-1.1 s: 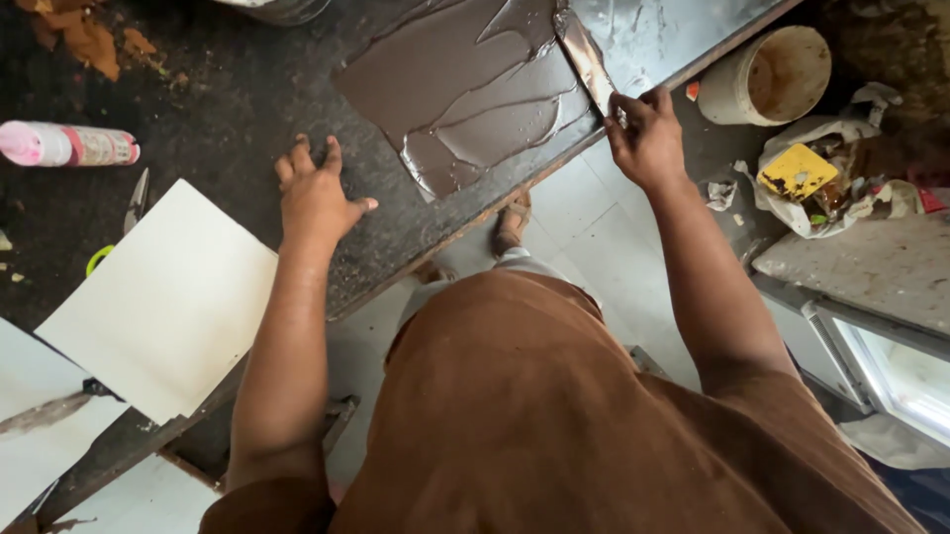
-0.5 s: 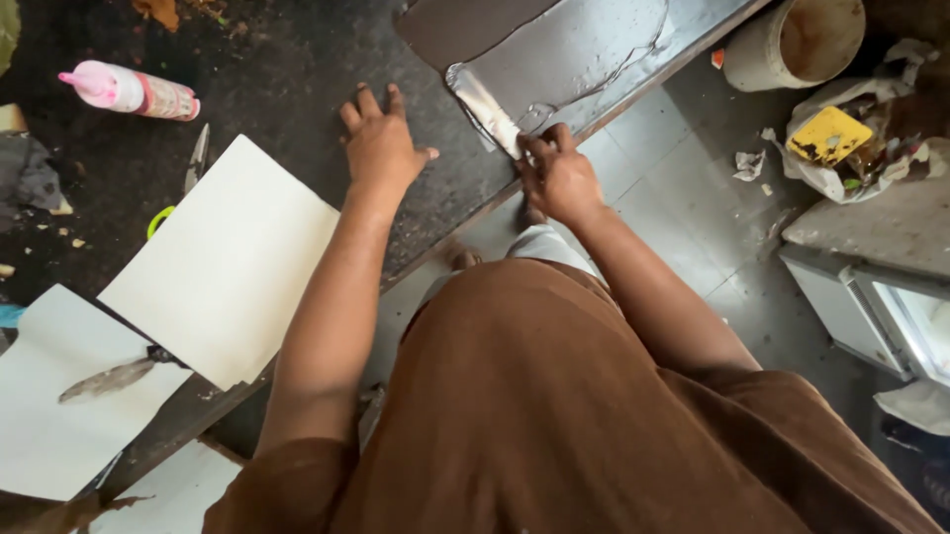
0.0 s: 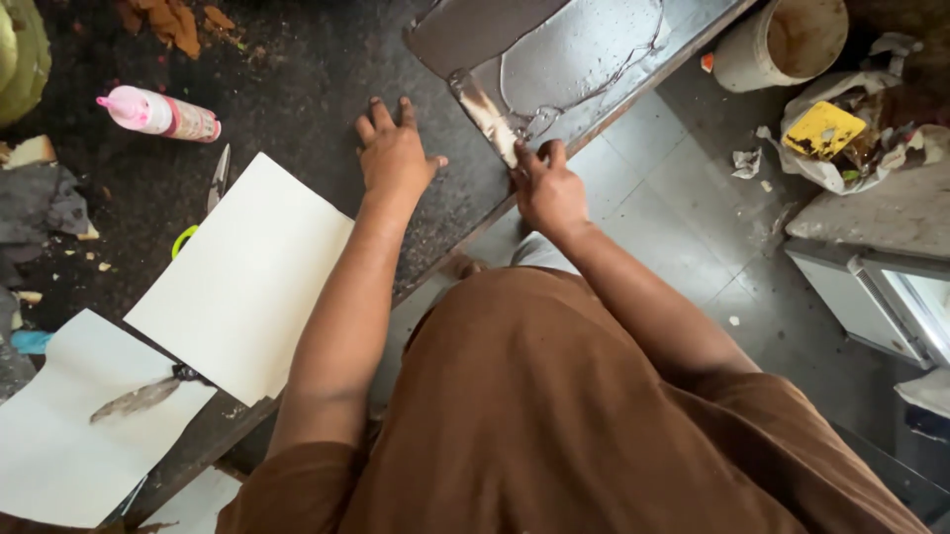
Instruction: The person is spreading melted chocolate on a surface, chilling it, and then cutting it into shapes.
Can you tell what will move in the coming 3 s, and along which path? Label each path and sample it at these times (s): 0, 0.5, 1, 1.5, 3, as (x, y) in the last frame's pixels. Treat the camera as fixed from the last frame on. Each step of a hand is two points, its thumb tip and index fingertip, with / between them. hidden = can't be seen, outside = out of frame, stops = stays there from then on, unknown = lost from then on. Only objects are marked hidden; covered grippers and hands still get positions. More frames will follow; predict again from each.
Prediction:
metal palette knife with black handle: (500, 135) outside outside outside outside
left hand: (443, 160)/(403, 94) (450, 160)/(420, 115) (512, 172)/(492, 154) (518, 163)/(500, 146) (475, 144)/(486, 130)
right hand: (523, 166)/(525, 138) (702, 7)/outside unknown

